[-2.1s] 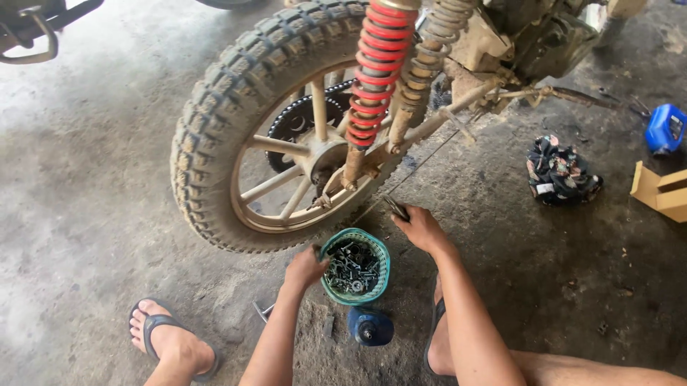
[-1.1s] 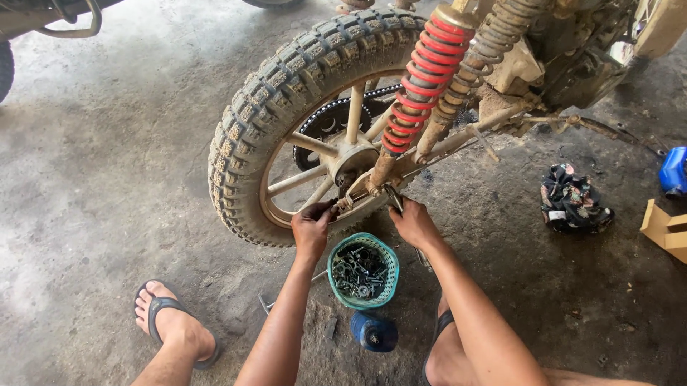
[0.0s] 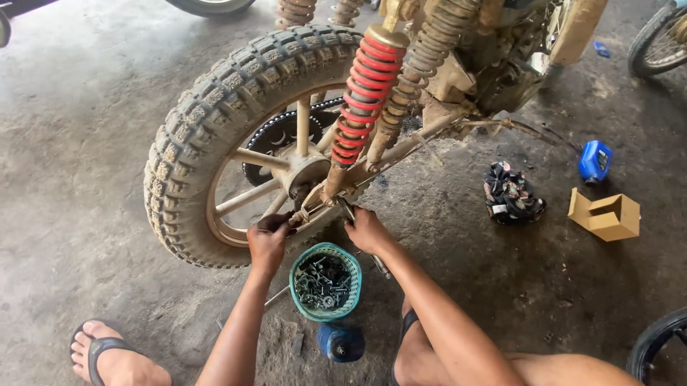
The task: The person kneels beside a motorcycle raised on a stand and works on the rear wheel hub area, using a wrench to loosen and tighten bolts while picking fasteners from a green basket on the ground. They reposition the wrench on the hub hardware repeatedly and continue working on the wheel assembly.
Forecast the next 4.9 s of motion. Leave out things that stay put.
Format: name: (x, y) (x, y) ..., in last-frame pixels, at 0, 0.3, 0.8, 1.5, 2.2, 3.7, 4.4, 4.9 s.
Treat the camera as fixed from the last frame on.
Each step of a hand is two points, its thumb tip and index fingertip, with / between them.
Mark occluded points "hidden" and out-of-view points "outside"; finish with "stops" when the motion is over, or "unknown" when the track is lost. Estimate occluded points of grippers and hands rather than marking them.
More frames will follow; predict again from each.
left hand: (288, 222)/(290, 217) (288, 223)/(290, 220) (291, 221)/(292, 217) (289, 220)/(289, 215) (294, 225)/(294, 221) (290, 221)/(296, 215) (292, 213)/(297, 212) (307, 263)/(309, 259)

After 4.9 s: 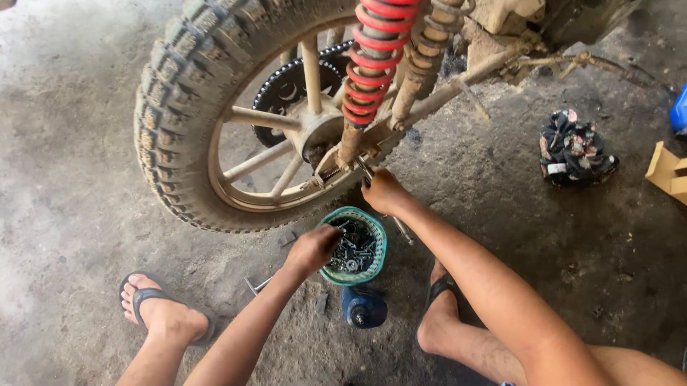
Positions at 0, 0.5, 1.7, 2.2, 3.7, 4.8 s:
left hand: (330, 229)/(333, 225) (344, 262)/(354, 259) (334, 253)/(340, 257) (332, 255)/(330, 257) (343, 252)/(344, 254) (302, 197)/(300, 196)

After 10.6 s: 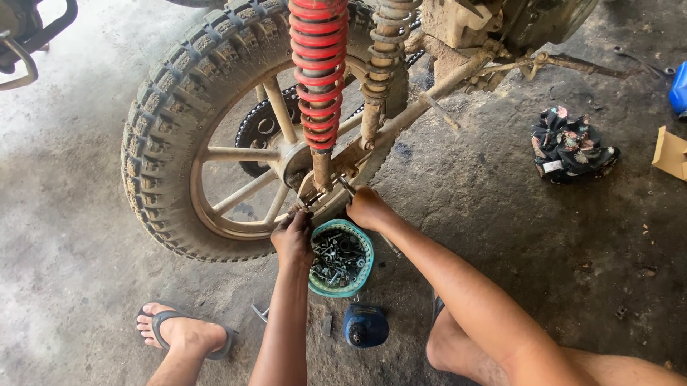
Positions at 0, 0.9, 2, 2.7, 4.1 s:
metal T-handle socket wrench: (265, 313) (284, 293) (249, 275) (250, 265) (254, 274)
left hand: (299, 209)/(303, 209) (283, 300)/(277, 297) (209, 276)/(221, 291) (203, 270)/(214, 284) (221, 289)/(214, 275)

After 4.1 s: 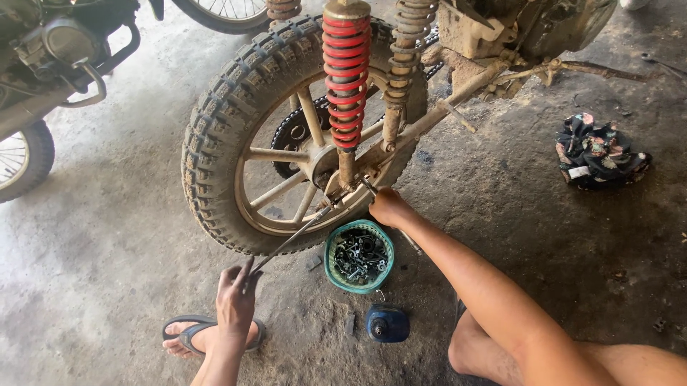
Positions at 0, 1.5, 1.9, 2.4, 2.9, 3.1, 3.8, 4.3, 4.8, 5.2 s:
left hand: (256, 276)/(249, 263) (264, 277)/(261, 263) (245, 277)/(252, 265) (253, 274)/(250, 260) (257, 282)/(256, 269) (257, 278)/(253, 262) (259, 278)/(257, 265) (241, 276)/(247, 265) (259, 277)/(255, 264) (255, 282)/(252, 266)

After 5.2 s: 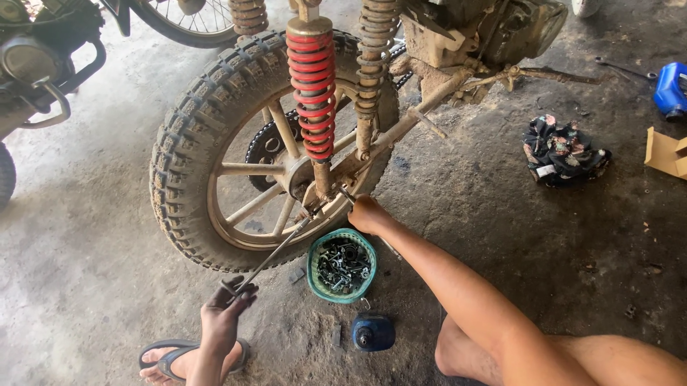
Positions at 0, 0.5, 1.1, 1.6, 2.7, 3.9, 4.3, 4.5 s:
left hand: (239, 296)/(236, 279) (235, 289)/(246, 284) (247, 292)/(248, 273) (251, 296)/(249, 282) (241, 292)/(244, 278) stops

